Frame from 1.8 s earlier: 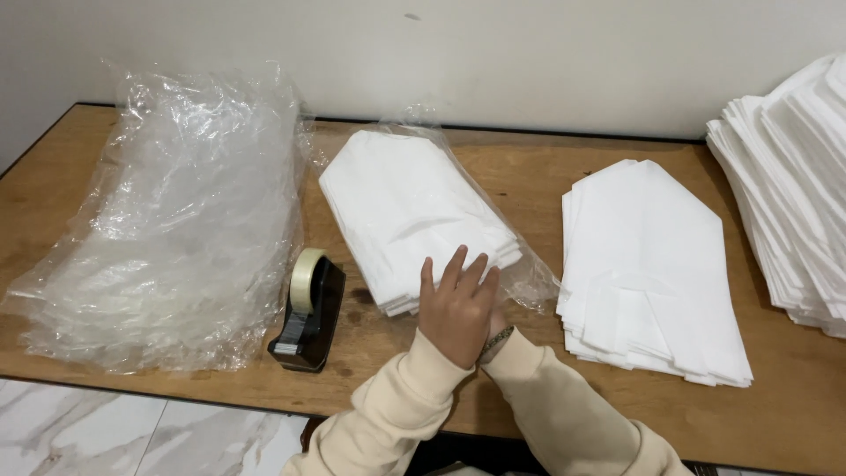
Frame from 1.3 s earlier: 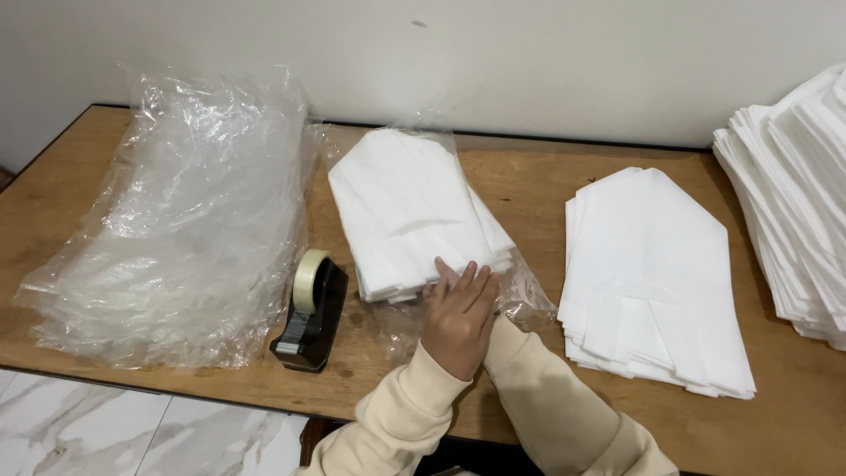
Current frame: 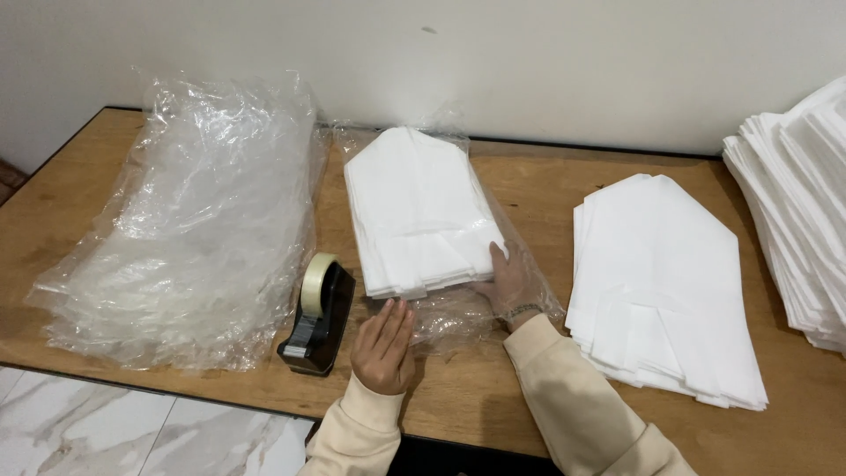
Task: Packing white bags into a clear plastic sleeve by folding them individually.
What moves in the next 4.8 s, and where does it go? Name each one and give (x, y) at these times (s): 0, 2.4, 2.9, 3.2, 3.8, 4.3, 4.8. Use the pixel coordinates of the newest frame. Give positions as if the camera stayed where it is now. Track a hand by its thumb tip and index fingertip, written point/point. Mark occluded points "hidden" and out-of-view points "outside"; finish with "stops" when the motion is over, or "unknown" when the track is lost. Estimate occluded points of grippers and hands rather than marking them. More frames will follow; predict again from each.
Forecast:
white fabric bag: (419, 214) (448, 212) stops
white fabric bag: (661, 283) (712, 280) (716, 291) (758, 280) (704, 283) (688, 285) (721, 273)
right hand: (469, 285)/(493, 245) (778, 366)/(786, 376) (806, 385)/(817, 384) (800, 390)/(785, 375) (670, 391)/(653, 391) (613, 408)/(637, 386) (710, 376)/(709, 359)

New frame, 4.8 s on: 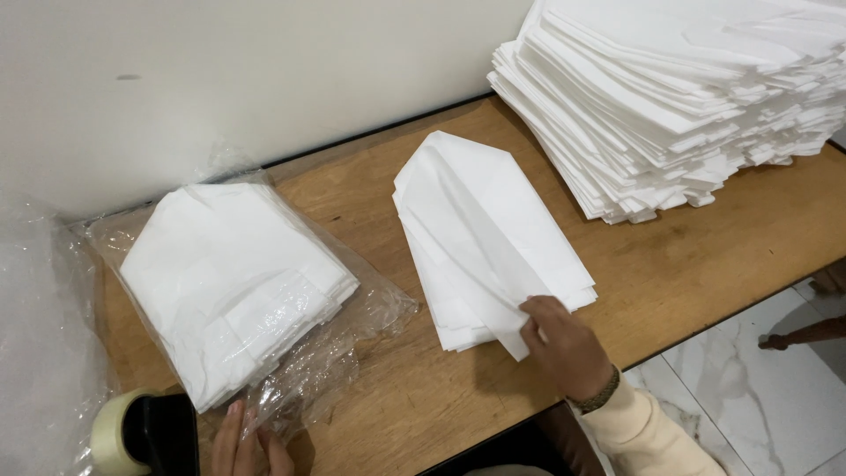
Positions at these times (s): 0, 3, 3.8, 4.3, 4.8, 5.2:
clear plastic sleeve: (254, 308) (237, 307) (230, 319) (226, 323) (226, 326) (231, 319)
white fabric bag: (473, 246) (361, 379) (216, 349) (228, 361) (266, 339) (267, 337)
left hand: (257, 427)/(247, 406) (232, 389)/(233, 329) (274, 415)/(262, 389) (255, 453)/(257, 403) (265, 467)/(255, 407) (261, 454)/(267, 401)
right hand: (531, 319)/(524, 305) outside/(462, 462) (307, 435)/(282, 418) (339, 401)/(316, 373) (375, 360)/(372, 340) (369, 394)/(405, 339)

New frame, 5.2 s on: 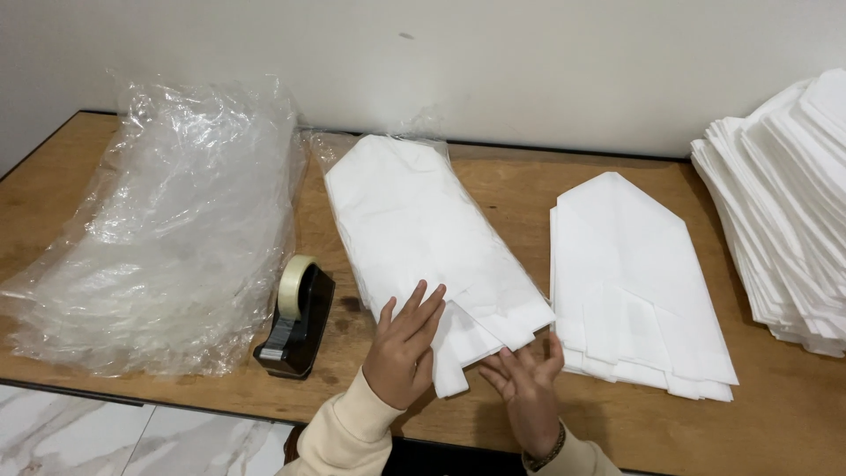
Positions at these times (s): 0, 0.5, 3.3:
white fabric bag: (440, 264) (422, 228) (398, 221)
left hand: (418, 344)/(446, 305) (413, 350)/(453, 311) (467, 350)/(492, 303)
right hand: (505, 350)/(545, 326) (442, 292)/(439, 286) (420, 305)/(421, 254)

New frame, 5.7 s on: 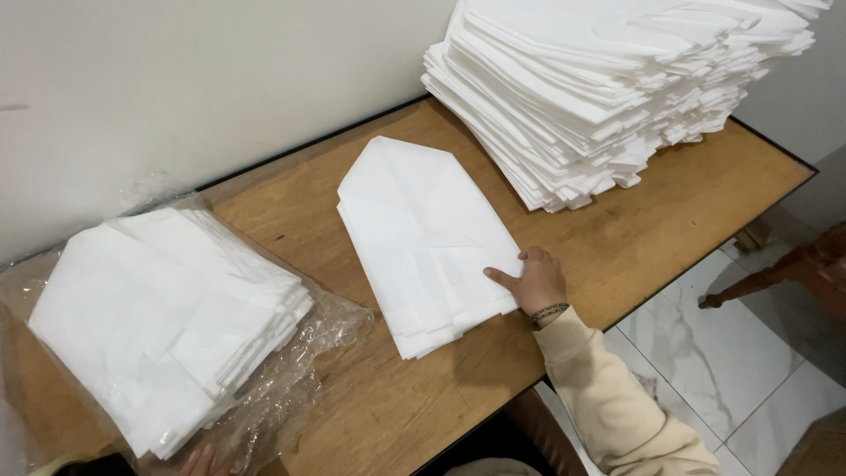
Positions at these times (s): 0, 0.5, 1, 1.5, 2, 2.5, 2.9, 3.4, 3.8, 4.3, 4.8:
white fabric bag: (427, 238) (430, 239) (430, 239) (440, 240) (435, 238) (410, 248) (407, 249) (436, 238) (440, 239) (435, 237) (436, 229)
right hand: (487, 269)/(523, 259) (485, 271)/(526, 258) (495, 269)/(520, 276) (523, 264)/(543, 264) (510, 290)/(504, 297) (423, 343)/(445, 341) (435, 332)/(446, 334) (502, 277)/(494, 261) (465, 316)/(486, 282) (442, 334)/(472, 294) (469, 291)/(481, 291)

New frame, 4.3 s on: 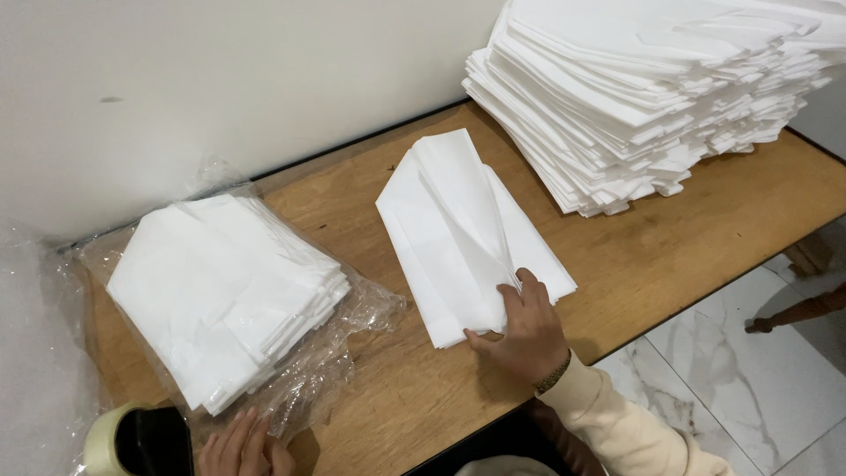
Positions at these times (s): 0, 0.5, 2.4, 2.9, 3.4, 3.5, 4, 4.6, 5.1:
clear plastic sleeve: (242, 315) (242, 315) (217, 324) (214, 332) (212, 340) (210, 340) (210, 343) (213, 336) (203, 339)
white fabric bag: (469, 231) (471, 224) hidden hidden (344, 393) (327, 389) (225, 373) (201, 367) (252, 334)
left hand: (259, 437)/(267, 417) (259, 437)/(267, 418) (201, 454)/(207, 400) (199, 445)/(192, 397) (196, 454)/(175, 419) (199, 465)/(181, 425) (217, 470)/(188, 464) outside outside/(217, 474)
right hand: (471, 326)/(502, 289) (499, 286)/(511, 286) unknown

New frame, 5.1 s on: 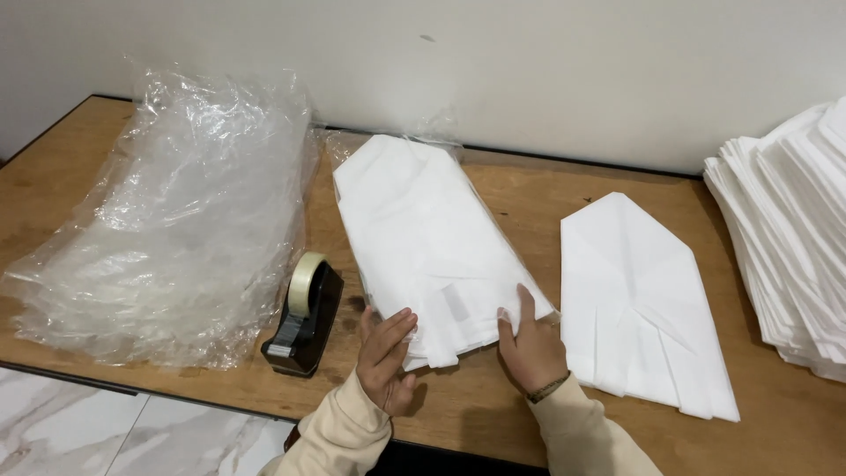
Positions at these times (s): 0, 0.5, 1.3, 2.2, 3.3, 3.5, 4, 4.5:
white fabric bag: (439, 258) (435, 255) (417, 218) (420, 217) stops
left hand: (411, 364)/(415, 337) (400, 345)/(416, 331) (401, 351)/(408, 352) (519, 284)/(525, 274) (500, 307)/(508, 284) (460, 327)/(469, 301) (405, 349)/(409, 330) (386, 366)/(386, 345)
right hand: (503, 313)/(521, 286) (442, 362)/(427, 323) (401, 310)/(400, 259) (455, 266)/(440, 240) (424, 320)/(430, 274) (482, 341)/(479, 326) (702, 356)/(713, 355) (687, 366)/(736, 376)

